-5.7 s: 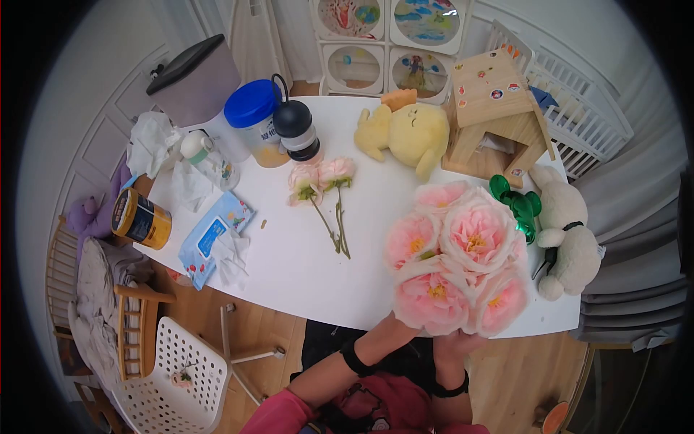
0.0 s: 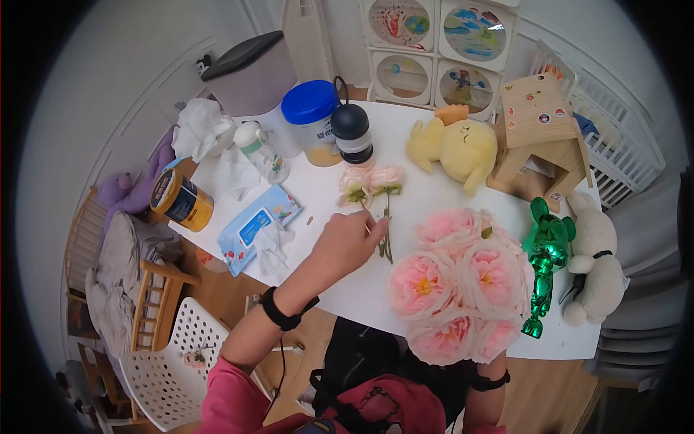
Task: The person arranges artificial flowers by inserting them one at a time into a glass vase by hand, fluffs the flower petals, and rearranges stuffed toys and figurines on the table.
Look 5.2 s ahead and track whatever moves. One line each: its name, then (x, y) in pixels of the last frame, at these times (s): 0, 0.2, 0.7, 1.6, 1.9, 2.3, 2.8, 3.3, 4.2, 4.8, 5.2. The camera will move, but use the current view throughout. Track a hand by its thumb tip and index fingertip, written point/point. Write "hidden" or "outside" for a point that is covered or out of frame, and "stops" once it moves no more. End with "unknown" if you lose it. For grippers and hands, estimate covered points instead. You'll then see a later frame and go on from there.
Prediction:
bunch of pink artificial roses: hidden hidden hidden (462, 283) (462, 283) (463, 279) (463, 273) (462, 273) (472, 270) (475, 274) (477, 282)
pink artificial rose: hidden hidden hidden (497, 334) (497, 334) (506, 319) (512, 308) (517, 304) (526, 299) (530, 302) (535, 296)
pink artificial rose: (355, 186) (355, 185) (342, 165) (415, 421) (486, 427) (476, 423) (480, 419) (489, 410) (496, 380) (522, 384) (524, 369)
left hand: (384, 223)/(368, 233) (376, 220)/(357, 229) (352, 208)/(352, 217) (398, 387)/(418, 380) (411, 340)/(413, 306) (448, 329)/(453, 295) (450, 322)/(452, 290) (446, 324)/(452, 297) (450, 325)/(453, 296) (458, 320)/(459, 291) (445, 314)/(446, 285)

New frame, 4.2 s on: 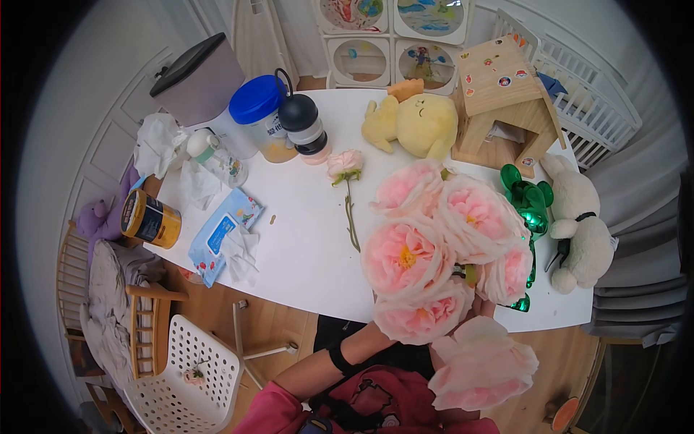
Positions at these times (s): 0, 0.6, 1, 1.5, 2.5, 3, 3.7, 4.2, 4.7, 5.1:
bunch of pink artificial roses: (445, 250) (447, 253) (449, 262) (448, 265) stops
pink artificial rose: (507, 273) (511, 276) (516, 270) (518, 265) (516, 263) (518, 264) (517, 260) (517, 259) hidden hidden
pink artificial rose: (483, 366) (513, 367) (513, 351) hidden hidden hidden hidden (507, 313) hidden hidden
left hand: (429, 309)/(428, 279) (436, 303)/(433, 273) (421, 300)/(417, 268) (421, 296)/(414, 265) (426, 310)/(412, 261) (442, 345)/(442, 308) (429, 340)/(431, 296) (402, 370)/(403, 282) (383, 324)/(419, 251) (400, 302)/(438, 269)
right hand: (460, 280)/(483, 261) (447, 309)/(472, 287) (439, 319)/(464, 298) unknown

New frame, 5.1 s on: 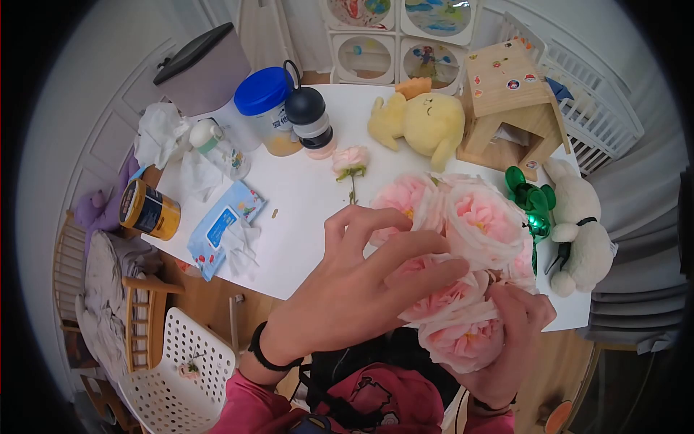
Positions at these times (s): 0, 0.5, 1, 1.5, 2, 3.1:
bunch of pink artificial roses: (458, 266) (465, 267) (475, 269) (475, 271) (479, 273) (478, 276)
left hand: (409, 299)/(450, 267) (413, 321)/(449, 266) (455, 306)/(480, 250) (472, 347)/(492, 270) (461, 290)/(487, 238) (467, 275)/(505, 227)
right hand: (431, 340)/(486, 287) (450, 338)/(520, 297) (457, 337)/(517, 293) (481, 363)/(553, 301) (471, 340)/(521, 274) (524, 278)/(522, 257)

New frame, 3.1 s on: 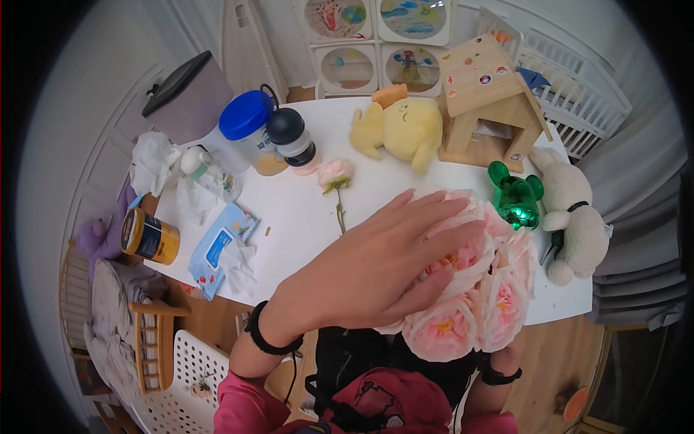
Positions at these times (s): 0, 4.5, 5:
bunch of pink artificial roses: (459, 275) (391, 242) (386, 244)
left hand: (439, 275)/(474, 224) (383, 294)/(378, 271) (325, 268)/(326, 239)

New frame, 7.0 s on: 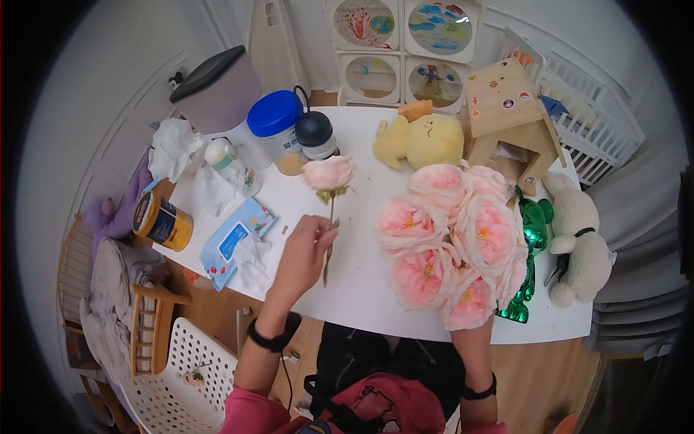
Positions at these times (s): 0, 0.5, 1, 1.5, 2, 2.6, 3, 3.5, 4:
bunch of pink artificial roses: (452, 242) (453, 242) (453, 243) (451, 229) (447, 223) (452, 229) (455, 234) stops
pink artificial rose: (329, 177) (473, 393) (527, 372) (523, 375) (488, 378) (501, 356) (505, 360) (499, 356) hidden
left hand: (334, 238)/(328, 232) (409, 376)/(428, 361) (431, 306)/(435, 280) (446, 285)/(439, 246) (450, 274)/(442, 241) (443, 278)/(441, 255) (446, 292)/(438, 260) (439, 288)/(439, 265) (443, 274)/(445, 256)
right hand: (451, 301)/(467, 275) (423, 393)/(414, 376) (488, 304)/(488, 297) (478, 289)/(481, 295) (464, 285)/(466, 271) (453, 296)/(459, 279) (453, 297)/(460, 279) (458, 310)/(466, 292) unknown

